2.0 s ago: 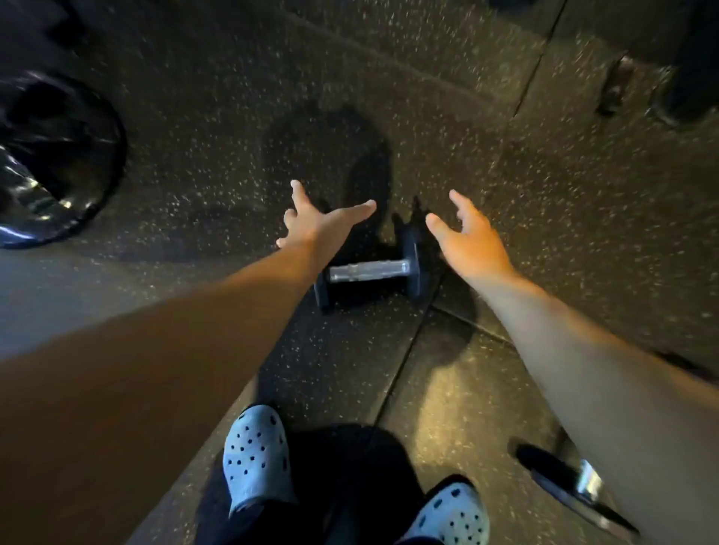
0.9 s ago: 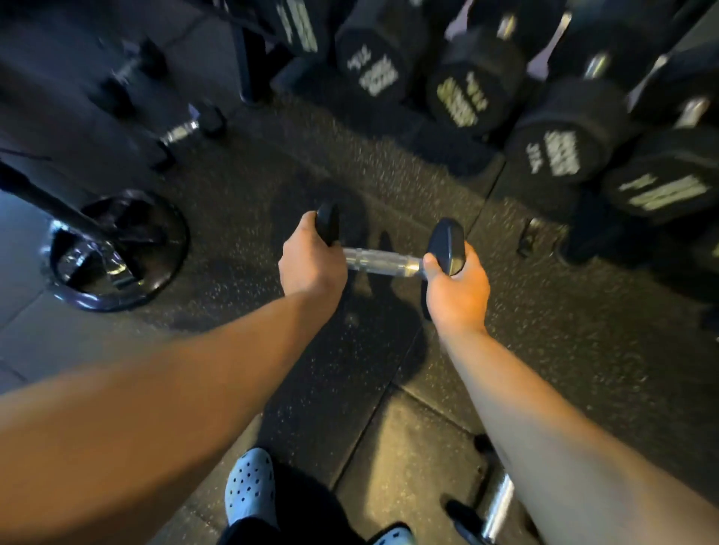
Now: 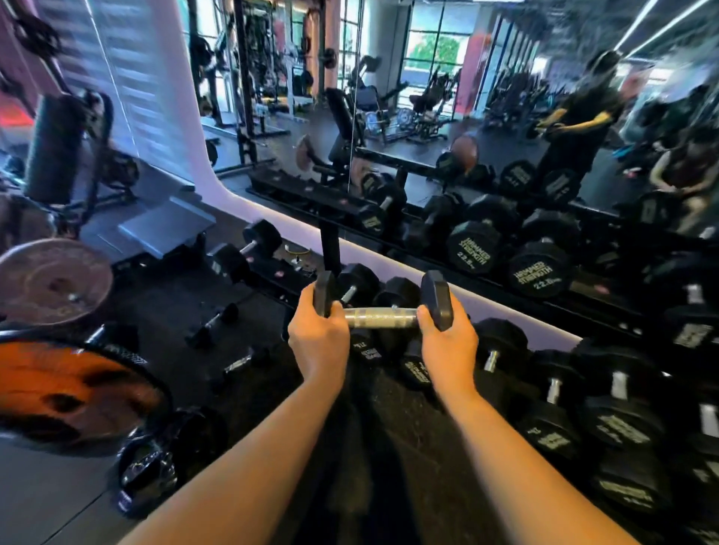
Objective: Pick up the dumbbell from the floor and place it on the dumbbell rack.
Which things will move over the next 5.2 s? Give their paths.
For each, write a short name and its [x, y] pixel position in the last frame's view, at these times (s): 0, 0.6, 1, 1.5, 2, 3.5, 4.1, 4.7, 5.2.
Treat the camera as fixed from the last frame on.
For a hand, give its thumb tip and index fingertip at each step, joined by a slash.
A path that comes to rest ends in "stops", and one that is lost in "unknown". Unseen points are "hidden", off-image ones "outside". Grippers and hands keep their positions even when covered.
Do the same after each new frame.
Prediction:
small black dumbbell with chrome handle: [381, 318] [308, 166] [316, 148] [309, 132] [278, 128] [274, 141] [291, 133] hidden hidden
left hand: [335, 302]/[329, 286] [285, 176]/[282, 167] [294, 160]/[292, 151] [288, 144]/[282, 137] [266, 146]/[256, 143] [274, 156]/[257, 155] [361, 153]/[364, 148] [466, 247]/[473, 248] [496, 359]/[507, 367]
right hand: [421, 306]/[435, 284] [347, 181]/[358, 170] [338, 162]/[343, 157] [322, 144]/[324, 140] [291, 138]/[292, 133] [288, 153]/[290, 154] [386, 157]/[385, 158] [484, 280]/[488, 281] [480, 417]/[483, 421]

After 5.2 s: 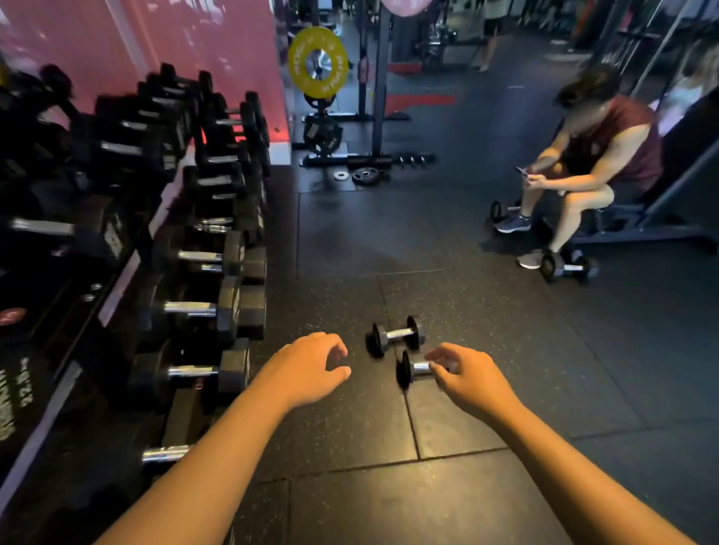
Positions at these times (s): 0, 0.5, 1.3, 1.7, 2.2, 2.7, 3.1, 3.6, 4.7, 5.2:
small black dumbbell with chrome handle: [427, 367] [427, 367] [427, 367] [427, 364] [434, 323] [448, 257] [423, 253] [160, 416] hidden hidden
left hand: [353, 368]/[349, 356] [441, 326]/[437, 320] [421, 355]/[409, 339] [411, 358]/[404, 354] [416, 317]/[407, 309] [420, 255]/[400, 244] [378, 263]/[346, 253] [55, 464]/outside unknown
right hand: [428, 363]/[424, 361] [473, 329]/[469, 324] [441, 355]/[446, 345] [442, 356]/[446, 353] [451, 318]/[456, 314] [468, 253]/[473, 238] [437, 247]/[439, 217] [211, 352]/[204, 296] unknown

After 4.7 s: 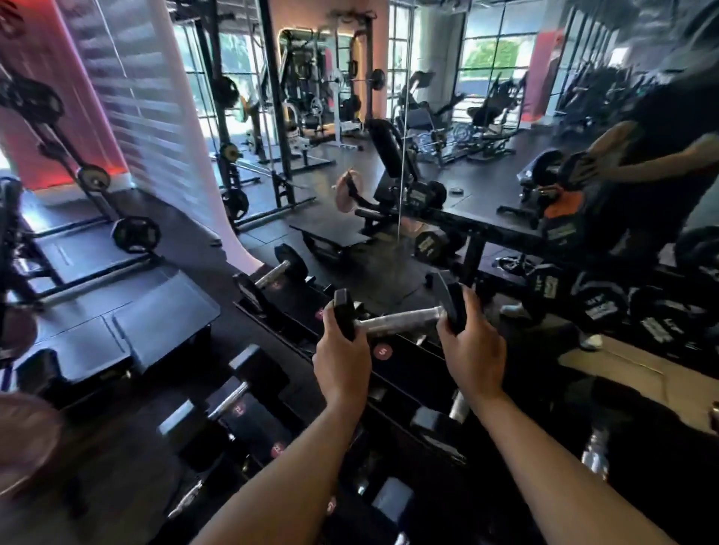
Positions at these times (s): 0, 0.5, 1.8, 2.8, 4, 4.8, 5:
small black dumbbell with chrome handle: [399, 321] [320, 277] [315, 299] [324, 306] stops
left hand: [352, 319]/[331, 298] [293, 286]/[275, 277] [302, 309]/[280, 312] [595, 395]/[585, 364] unknown
right hand: [436, 314]/[458, 285] [349, 265]/[353, 242] [331, 284]/[335, 269] [661, 447]/[682, 434] unknown

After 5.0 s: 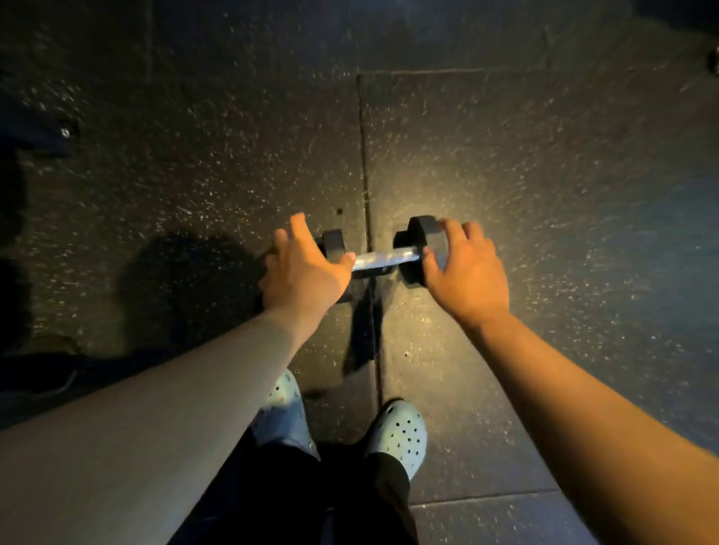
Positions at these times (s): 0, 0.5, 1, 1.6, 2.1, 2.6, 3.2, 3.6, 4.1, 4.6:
thicker black dumbbell with chrome handle: [382, 258] [384, 257] [364, 243] hidden hidden hidden hidden hidden hidden hidden
left hand: [351, 254]/[302, 219] [354, 252]/[331, 223] [311, 232]/[297, 187] unknown
right hand: [424, 249]/[437, 226] [415, 241]/[433, 216] [408, 221]/[433, 191] unknown

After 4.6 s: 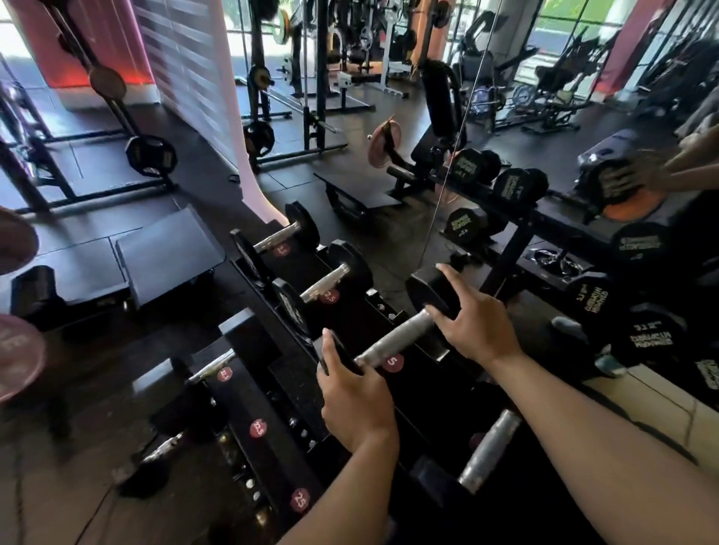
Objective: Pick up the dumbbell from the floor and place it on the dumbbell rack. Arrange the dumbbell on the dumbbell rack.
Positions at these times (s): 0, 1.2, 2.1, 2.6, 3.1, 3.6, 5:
thicker black dumbbell with chrome handle: [397, 339] [392, 348] [374, 345] stops
left hand: [363, 360]/[328, 328] [382, 357]/[341, 338] [233, 241]/[179, 235] [191, 248]/[133, 247] [221, 231]/[170, 226] [256, 222]/[228, 210] [297, 280]/[280, 268]
right hand: [427, 309]/[441, 264] [410, 321]/[425, 282] [298, 239]/[318, 208] [298, 239]/[314, 203] [292, 221]/[308, 190] [280, 207]/[292, 190] [337, 256]/[342, 239]

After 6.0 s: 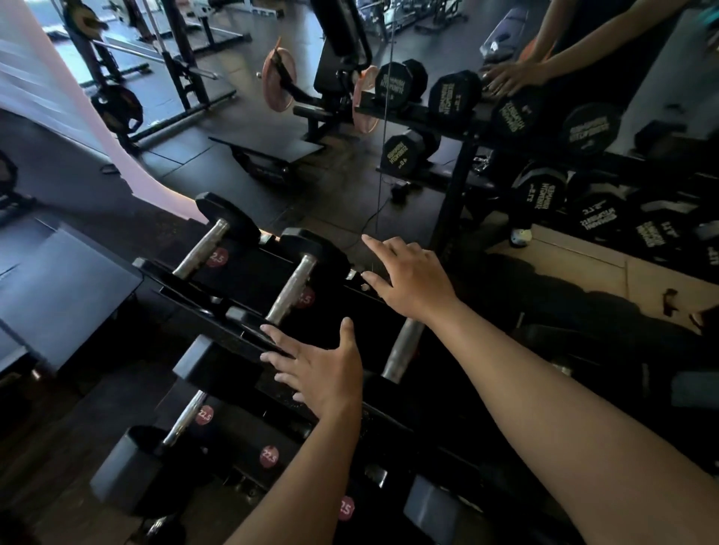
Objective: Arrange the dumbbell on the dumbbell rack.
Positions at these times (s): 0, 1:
left hand: [353, 318]/[273, 325] [400, 368]/[356, 355]
right hand: [370, 274]/[372, 236] [415, 299]/[409, 260]

